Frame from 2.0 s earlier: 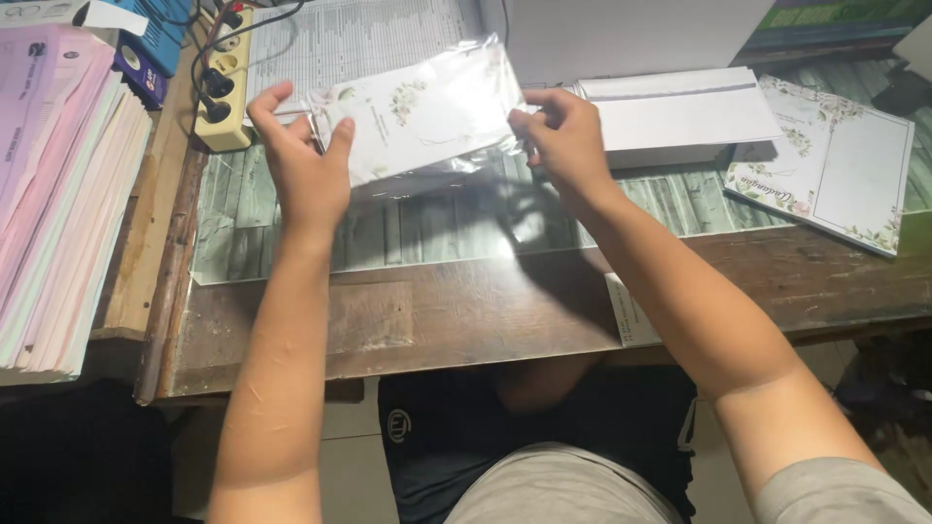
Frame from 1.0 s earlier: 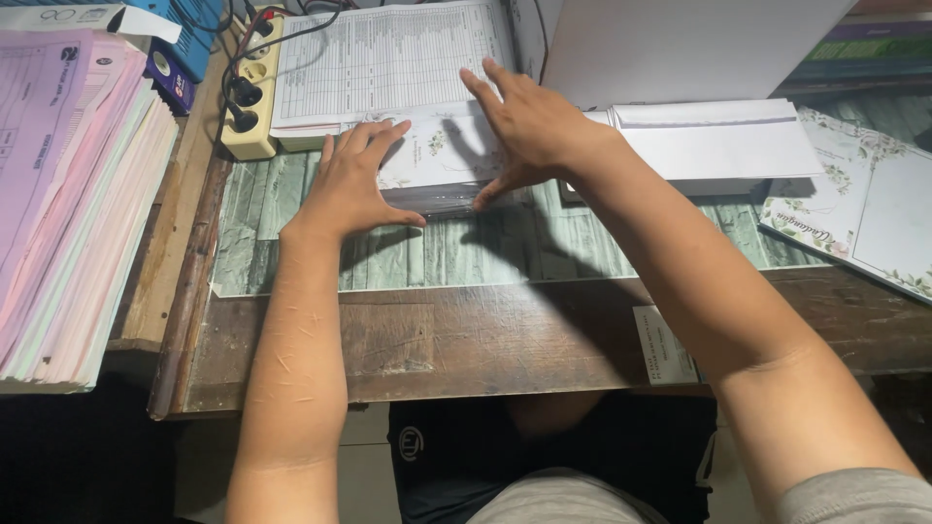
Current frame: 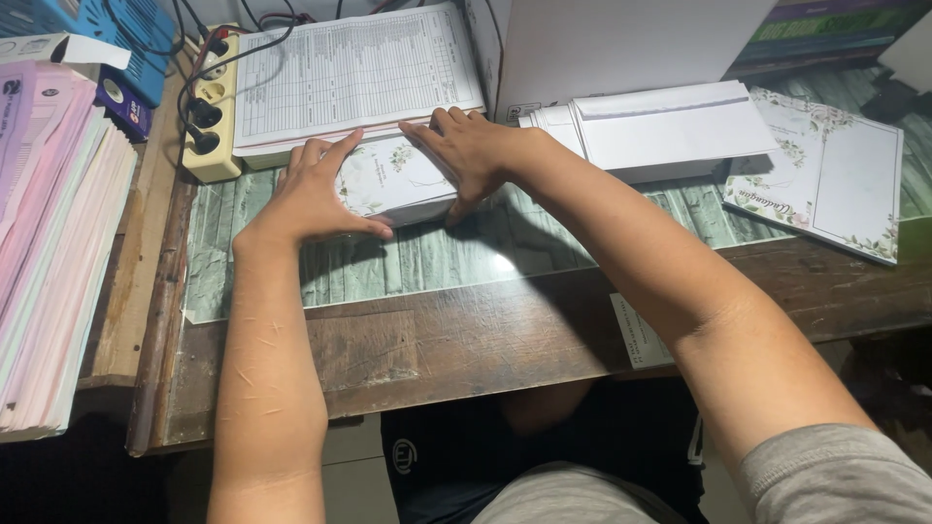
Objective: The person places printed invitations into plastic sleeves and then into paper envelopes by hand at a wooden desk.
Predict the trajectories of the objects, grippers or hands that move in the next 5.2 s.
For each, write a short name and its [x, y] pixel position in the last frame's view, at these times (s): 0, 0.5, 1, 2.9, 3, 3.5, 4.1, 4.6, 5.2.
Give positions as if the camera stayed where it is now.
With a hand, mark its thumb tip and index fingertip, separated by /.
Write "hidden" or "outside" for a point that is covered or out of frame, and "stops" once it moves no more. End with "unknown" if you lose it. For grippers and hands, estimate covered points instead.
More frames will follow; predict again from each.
floral invitation in clear sleeve: [393, 172] [388, 169] [400, 168] [424, 160] stops
clear plastic sleeve: hidden hidden hidden hidden [746, 119] [583, 299] [555, 257] [544, 261] [560, 290]
left hand: [392, 244]/[358, 135] [385, 238]/[348, 126] [381, 235]/[388, 145] [480, 213]/[469, 149] [510, 233]/[508, 163] [505, 212]/[522, 236] [473, 190]/[465, 204] [511, 232]/[512, 190] [529, 291]/[524, 265]

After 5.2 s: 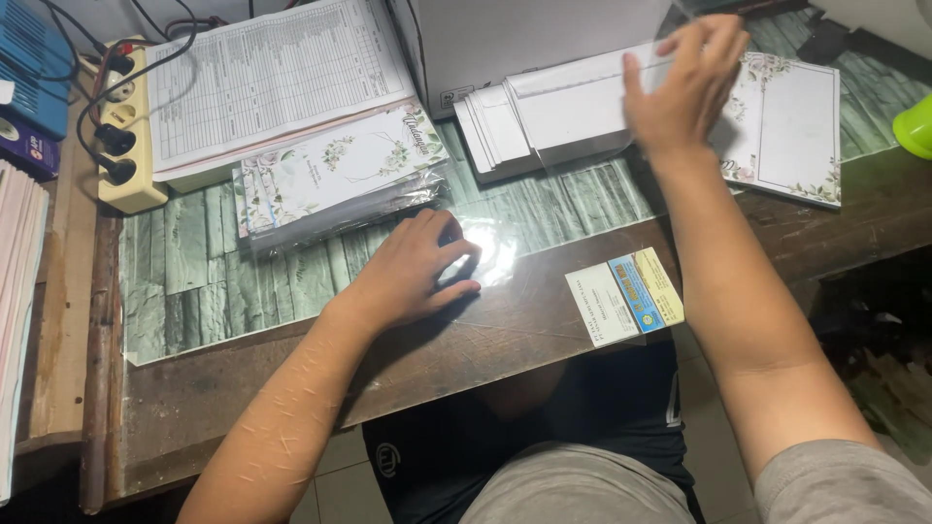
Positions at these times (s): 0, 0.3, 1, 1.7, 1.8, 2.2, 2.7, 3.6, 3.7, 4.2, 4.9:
clear plastic sleeve: [502, 284] [500, 285] [505, 284] [506, 280] [507, 281] [503, 298] [503, 298] [503, 298] [503, 298] [474, 292] [498, 377]
clear plastic sleeve: [612, 102] [605, 131] [603, 119] stops
floral invitation card: [769, 128] [769, 128] [769, 128] [776, 131] [780, 134] [809, 166] [667, 229] [403, 215] [401, 211] [505, 147] [512, 127]
left hand: [478, 286]/[470, 260] [476, 290]/[466, 265] [479, 291]/[470, 261] [476, 288]/[469, 251] [476, 288]/[468, 250] [488, 276]/[485, 226] [434, 228]/[479, 211] [427, 202]/[411, 189] [420, 196]/[399, 189] [455, 290]/[427, 230] [438, 263]/[431, 245]
right hand: [630, 50]/[668, 49] [589, 95]/[645, 77] [569, 101]/[607, 80] [771, 221]/[766, 195] [779, 216]/[771, 196] [893, 206]/[890, 176] [716, 99]/[663, 95] [488, 194]/[485, 196] [487, 206]/[483, 204] [576, 113]/[575, 73] [543, 134]/[545, 125]

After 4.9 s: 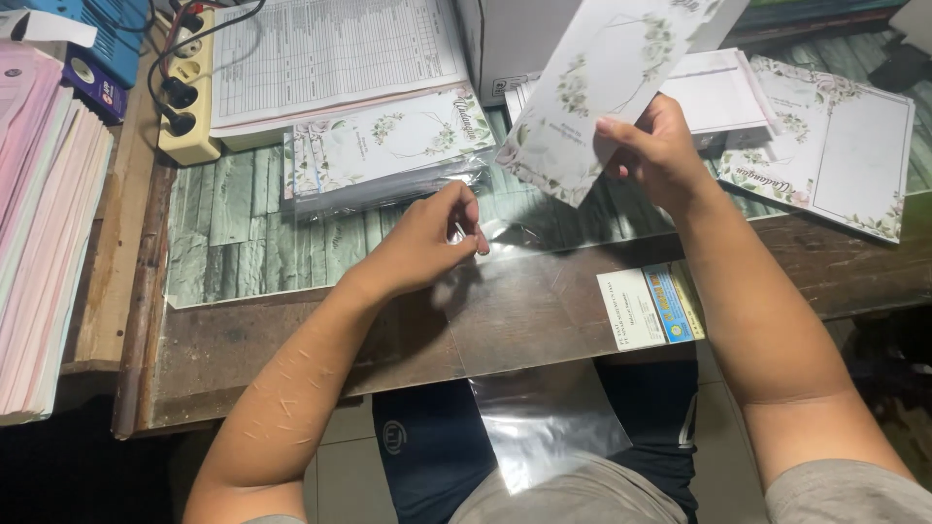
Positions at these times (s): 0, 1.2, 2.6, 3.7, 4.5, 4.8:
clear plastic sleeve: [527, 357] [496, 298] [471, 302] [464, 285] [452, 297] [455, 300]
floral invitation card: [612, 80] [597, 84] [567, 121] [466, 270] [451, 299] [450, 314]
left hand: [476, 242]/[471, 223] [480, 218]/[467, 180] [480, 207]/[465, 178] stops
right hand: [599, 124]/[601, 116] [581, 128]/[594, 126] [549, 170]/[547, 145] [528, 176]/[513, 179] [532, 231]/[496, 220] [529, 230]/[499, 225]

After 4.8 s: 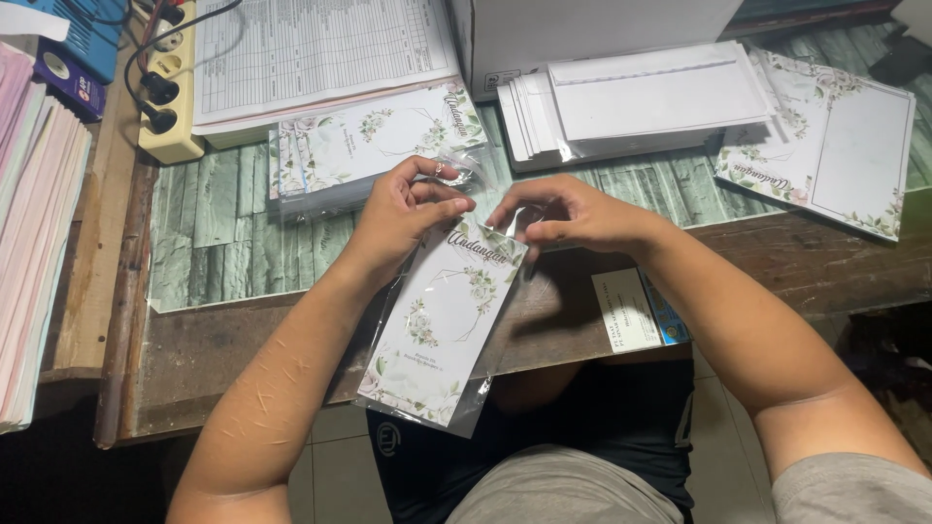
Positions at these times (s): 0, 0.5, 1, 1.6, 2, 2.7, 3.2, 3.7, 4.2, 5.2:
clear plastic sleeve: [444, 309] [448, 300] [563, 225] [549, 338] [552, 316] [556, 300] [563, 228] [388, 119] [380, 138] [381, 142]
clear plastic sleeve: [655, 99] [655, 99] [655, 99] [655, 99] [655, 99] [655, 99] [655, 99] hidden hidden [672, 120]
floral invitation card: [441, 320] [444, 315] [558, 224] [545, 315] [547, 316] [552, 300] [563, 233] [388, 119] [380, 138] [381, 142]
left hand: [470, 207]/[457, 176] [460, 194]/[442, 167] [444, 215]/[401, 213] [528, 414]/[529, 403] [513, 364]/[505, 338] [528, 346]/[529, 328] [457, 303]/[396, 212] [297, 143]/[289, 122] [312, 160]/[288, 140] [470, 197]/[449, 138]
right hand: [522, 235]/[492, 227] [510, 229]/[490, 213] [628, 156]/[727, 101] [592, 417]/[595, 406] [591, 351]/[605, 328] [579, 387]/[548, 358] [696, 222]/[660, 213] [501, 107]/[491, 86] [454, 131]/[471, 125] [653, 156]/[649, 155]

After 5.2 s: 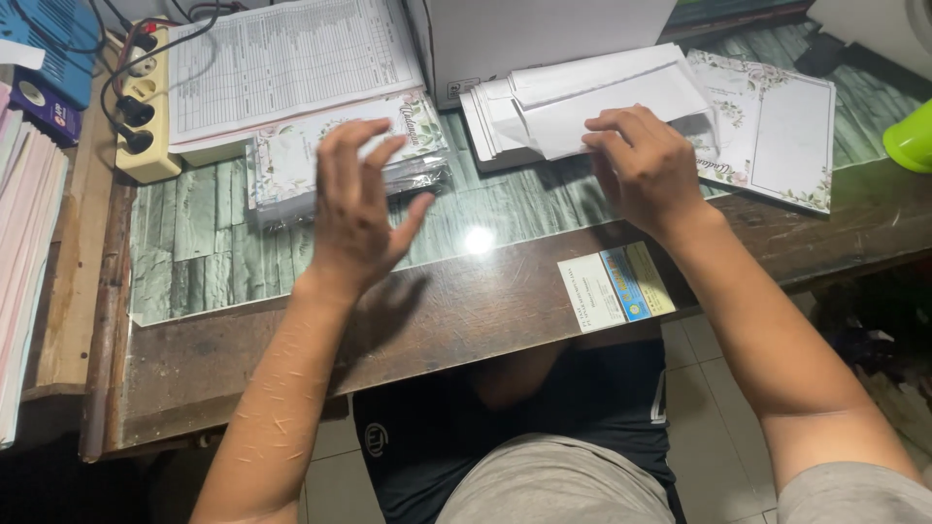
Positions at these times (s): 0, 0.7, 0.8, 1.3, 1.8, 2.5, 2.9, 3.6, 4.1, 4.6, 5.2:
clear plastic sleeve: [612, 114] [470, 277] [460, 252] [436, 149] [421, 151] [459, 295] [483, 294] [473, 282] [484, 289] [476, 299] [442, 383]
floral invitation card: [760, 131] [760, 131] [760, 131] [760, 131] [760, 131] [760, 131] [760, 131] [760, 131] [755, 148] [746, 174] [484, 234]
left hand: [431, 191]/[406, 137] [393, 240]/[380, 236] [365, 223]/[343, 219] [334, 129]/[308, 117] [324, 153]/[305, 130] [462, 264]/[465, 150] [495, 226]/[488, 221] [459, 189]/[444, 174] [471, 199]/[459, 181] [480, 225]/[458, 179] [467, 223]/[477, 196]
right hand: [597, 146]/[593, 146] [532, 224]/[542, 224] [517, 215]/[542, 219] [533, 124]/[535, 100] [524, 119]/[534, 121] [508, 247]/[475, 220] [559, 98]/[574, 98] [700, 84]/[727, 92] [761, 232]/[757, 211] [808, 143]/[822, 170] [475, 152]/[477, 129]

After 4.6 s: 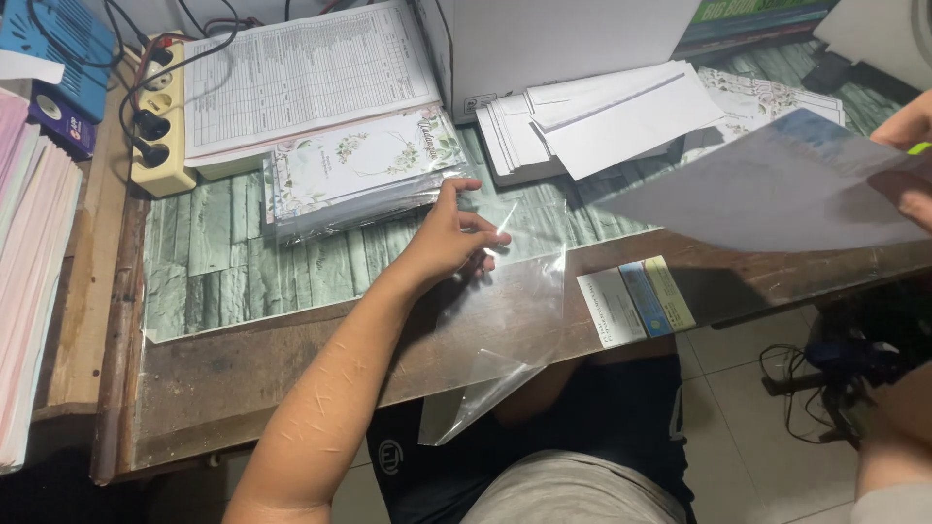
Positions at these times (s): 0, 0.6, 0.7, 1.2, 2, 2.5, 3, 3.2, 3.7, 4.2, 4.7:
clear plastic sleeve: [498, 313] [462, 398] [464, 394] [500, 343] [487, 259] [486, 262] [487, 268] [488, 269] [487, 266] [483, 288] [484, 286]
floral invitation card: [765, 189] [502, 245] [502, 235] [502, 201] [601, 77] [564, 93] [543, 119] [537, 126] [499, 210] [482, 277] [482, 276]
left hand: [504, 239]/[480, 192] [488, 236]/[496, 209] [487, 222]/[503, 205] [482, 187]/[487, 176] [494, 203]/[478, 175] [489, 199]/[467, 173] [487, 198]/[470, 173] [485, 198]/[468, 175] [486, 202]/[465, 181] [488, 200]/[466, 176] [484, 195]/[465, 169]
right hand: [833, 160]/[847, 186] [502, 166]/[504, 144] [499, 163]/[504, 132] [526, 154]/[515, 161] [606, 75]/[643, 52] [577, 96]/[601, 72] [550, 122]/[562, 84] [544, 128]/[558, 84] [543, 125]/[552, 121] [516, 177]/[522, 183] [507, 203]/[501, 185]

